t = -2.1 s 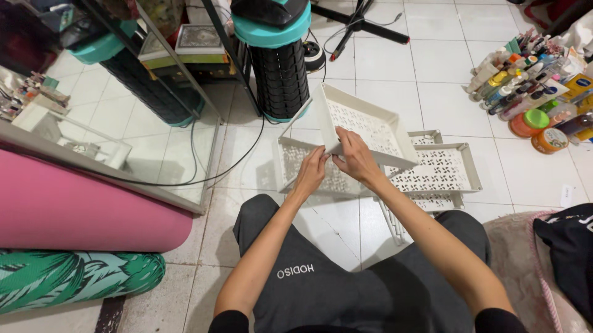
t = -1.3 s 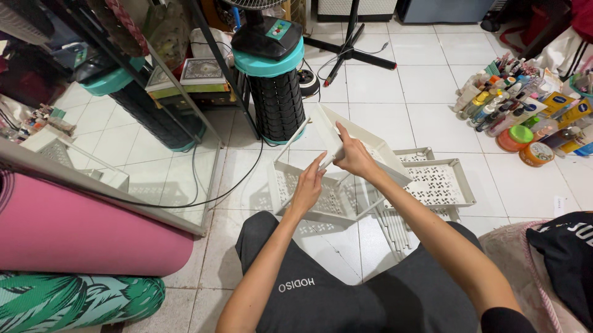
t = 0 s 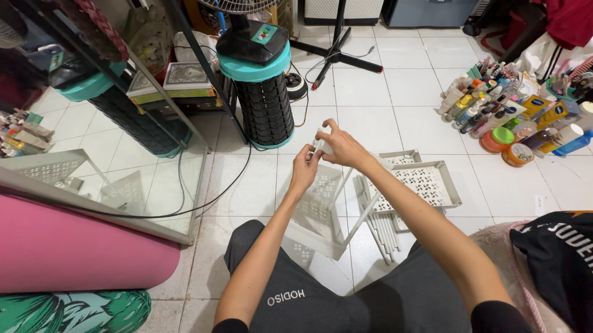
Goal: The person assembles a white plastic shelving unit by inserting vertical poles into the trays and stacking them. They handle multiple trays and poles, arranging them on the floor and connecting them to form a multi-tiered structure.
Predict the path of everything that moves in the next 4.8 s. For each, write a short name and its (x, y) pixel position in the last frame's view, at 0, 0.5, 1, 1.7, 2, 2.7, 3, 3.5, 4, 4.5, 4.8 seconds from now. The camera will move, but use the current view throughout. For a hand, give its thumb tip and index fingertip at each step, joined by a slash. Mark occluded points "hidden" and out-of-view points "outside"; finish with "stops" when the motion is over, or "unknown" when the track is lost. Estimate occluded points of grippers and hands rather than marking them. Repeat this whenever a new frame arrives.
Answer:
white perforated plastic tray: (347, 157) (350, 158) (352, 149) (317, 137) (300, 150) (343, 160) (350, 157) (331, 147) (323, 149) (331, 146) (334, 142)
white perforated plastic tray: (313, 208) (314, 211) (321, 211) (328, 203) (308, 214) (298, 213) (298, 206) (295, 204) (295, 206) (300, 203) (303, 202)
white plastic pole: (308, 165) (309, 166) (314, 165) (264, 179) (249, 188) (277, 185) (288, 188) (270, 163) (275, 175) (284, 171) (290, 165)
left hand: (320, 152)/(318, 155) (320, 153)/(320, 155) (322, 156)/(322, 154) (273, 170)/(252, 159) (247, 169)/(249, 172) (291, 162)/(289, 154) (307, 169)/(307, 158) (279, 152)/(276, 148) (285, 158)/(281, 141) (291, 156)/(289, 144) (295, 159)/(294, 146)
right hand: (323, 157)/(318, 140) (323, 158)/(319, 148) (343, 153)/(334, 132) (351, 160)/(343, 145) (355, 162)/(352, 144) (298, 160)/(291, 143) (311, 148)/(307, 130) (325, 158)/(319, 132) (331, 160)/(333, 138) (321, 159)/(327, 142) (324, 161)/(330, 143)

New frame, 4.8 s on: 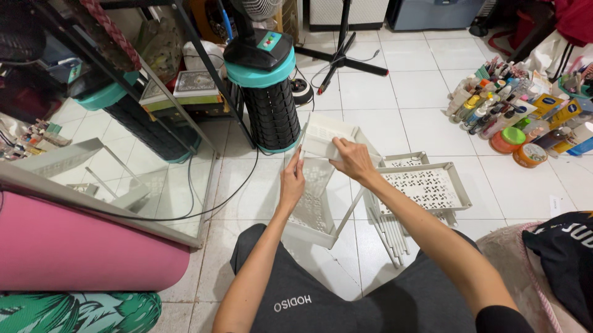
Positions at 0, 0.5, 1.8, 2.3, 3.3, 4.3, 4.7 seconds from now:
white perforated plastic tray: (340, 142) (353, 157) (438, 161) (431, 175) (433, 164) (453, 180) (450, 170)
white perforated plastic tray: (310, 202) (315, 209) (318, 190) stops
white perforated plastic tray: (422, 190) (422, 190) (422, 190) (422, 190) (422, 190) (454, 180) (450, 172)
white plastic pole: (348, 211) (348, 211) (348, 211) (348, 211) (348, 211) (348, 211) (397, 162)
white plastic pole: (296, 165) (305, 175) hidden (316, 187) stops
left hand: (301, 159)/(300, 146) (311, 164)/(311, 149) (295, 195)/(285, 189) (344, 206)/(338, 190) (367, 222)/(358, 210) (357, 231)/(354, 211) (343, 220)/(350, 205)
right hand: (331, 161)/(336, 143) (321, 159)/(323, 138) (427, 194)/(424, 188) (424, 219)/(422, 214) (415, 209)/(412, 205) (399, 170)/(404, 166) (410, 198)/(411, 196)

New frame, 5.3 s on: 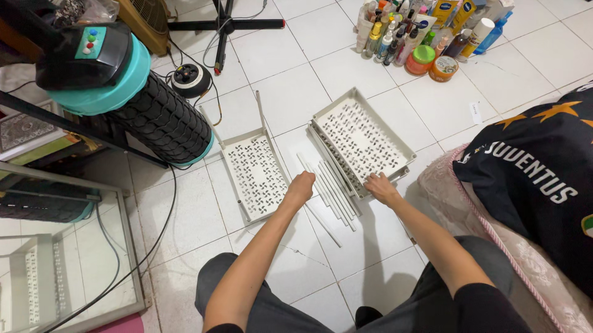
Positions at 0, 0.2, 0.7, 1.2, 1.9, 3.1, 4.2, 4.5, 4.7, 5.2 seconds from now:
white perforated plastic tray: (257, 176) (255, 177) (256, 180) (255, 180) (255, 182) (255, 183) (247, 185) (245, 190) (240, 201) (234, 210)
white plastic pole: (301, 185) (299, 187) (287, 197) (284, 198) (285, 194) (283, 201) (267, 153) (257, 156) (241, 164) (245, 159)
white plastic pole: (322, 225) (322, 225) (322, 225) (311, 213) (320, 197) hidden hidden hidden hidden hidden
left hand: (304, 186)/(308, 185) (302, 190)/(306, 186) (286, 206)/(294, 194) (280, 206)/(289, 194) (281, 208)/(293, 189) (282, 213)/(291, 196) (275, 220)/(265, 199) (277, 212)/(268, 204) (274, 214)/(264, 206) (271, 221)/(261, 212)
right hand: (373, 191)/(369, 188) (375, 202)/(365, 192) (350, 195)/(340, 184) (321, 223)/(318, 212) (342, 216)/(368, 217) (313, 217)/(310, 205) (265, 167)/(270, 181) (247, 169)/(261, 185) (240, 170)/(258, 182) (239, 166)/(253, 184)

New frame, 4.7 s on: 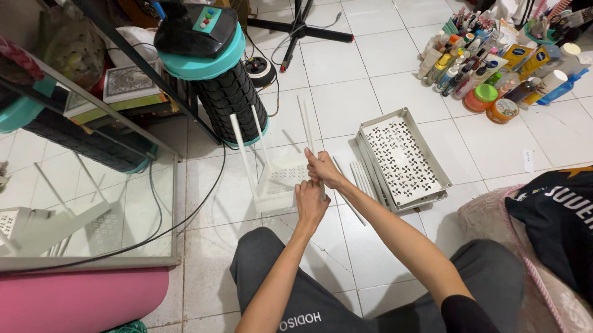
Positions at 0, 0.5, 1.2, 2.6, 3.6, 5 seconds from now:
white perforated plastic tray: (287, 184) (280, 192) (281, 194) (286, 193) (281, 202) (269, 193)
white plastic pole: (311, 143) (315, 140) (353, 99) (356, 192) hidden hidden
white plastic pole: (243, 153) (243, 153) (243, 153) (243, 153) (349, 181) (367, 189)
left hand: (327, 198)/(320, 188) (323, 203)/(316, 192) (317, 216)/(312, 203) (280, 200)/(273, 194) (337, 223)/(330, 217) (316, 211)/(315, 209)
right hand: (307, 149)/(320, 164) (307, 146)/(316, 164) (342, 102)/(344, 119) (345, 195)/(354, 186) (337, 190)/(336, 200) (366, 205)/(374, 195)

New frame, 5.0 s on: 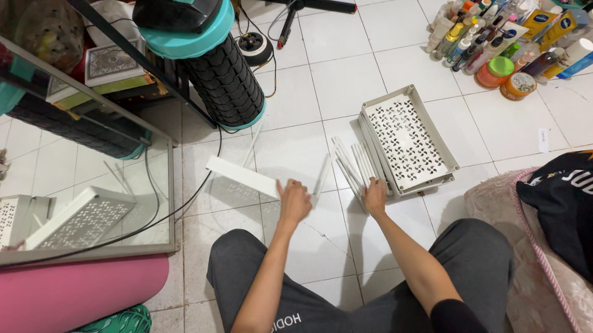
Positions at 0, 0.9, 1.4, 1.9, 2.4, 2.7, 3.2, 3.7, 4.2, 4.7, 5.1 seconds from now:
white perforated plastic tray: (258, 180) (289, 204) (315, 197) (273, 196) (274, 194) (273, 191) (276, 197) (263, 186) (263, 181) (263, 182) (274, 176)
white plastic pole: (361, 176) (326, 230) (326, 230) (326, 230) (326, 230) (326, 230) (326, 230) (326, 230) (329, 204) (341, 178) hidden
white plastic pole: (322, 176) (328, 141) (342, 131) (314, 141) (316, 138) (314, 136) (325, 135) (359, 169) hidden hidden hidden
white plastic pole: (252, 146) (252, 146) (252, 146) (252, 146) (252, 146) (252, 146) (252, 146) (252, 146) (252, 146) (252, 146) (324, 156)
left hand: (307, 199)/(306, 196) (264, 198)/(260, 198) (309, 207)/(297, 200) (320, 198)/(314, 196) (322, 194)/(314, 194) (320, 194)/(312, 193) (323, 203)/(316, 202) (296, 194)/(291, 196) (296, 191)/(291, 193) (297, 196)/(290, 195) (268, 166)/(255, 172)
right hand: (362, 191)/(371, 180) (322, 152)/(324, 165) (340, 143)/(341, 155) (306, 146)/(318, 165) (306, 146)/(313, 163) (303, 147)/(318, 160) (314, 138)/(319, 151) (358, 178)/(361, 173) (329, 223)/(327, 212) (343, 198)/(343, 188) (331, 175)/(331, 177)

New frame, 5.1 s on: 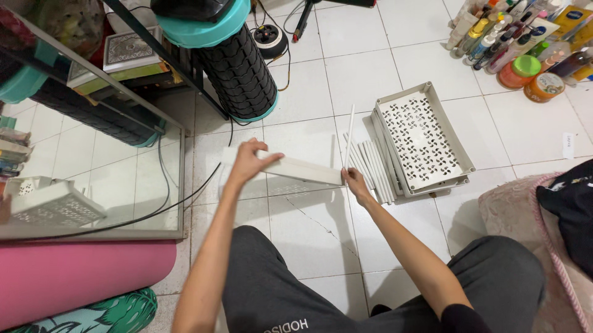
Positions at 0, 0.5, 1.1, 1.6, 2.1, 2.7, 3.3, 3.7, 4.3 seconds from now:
white perforated plastic tray: (285, 167) (305, 146) (317, 166) (299, 189) (296, 174) (300, 177) (410, 103) (430, 129) (427, 129)
white plastic pole: (349, 139) (403, 91) (459, 133) (434, 94) (363, 191) (379, 184) hidden hidden hidden
bunch of white plastic poles: (372, 169) (372, 169) (372, 169) (372, 169) (372, 169) (372, 169) (372, 169) (372, 169) (388, 160)
left hand: (281, 156)/(268, 162) (325, 173)/(312, 137) (367, 193)/(358, 177) (336, 210)/(341, 198) (315, 189)/(300, 178) (315, 196)/(306, 186) (402, 188)/(426, 159) (359, 195)/(345, 178) (364, 197)/(343, 178)
right hand: (343, 169)/(343, 172) (368, 129)/(362, 142) (374, 116)/(386, 134) (411, 113)/(416, 108) (364, 210)/(357, 199) (359, 186)/(364, 186) (463, 157)/(464, 151) (466, 162)/(485, 162) (386, 183)/(390, 170)

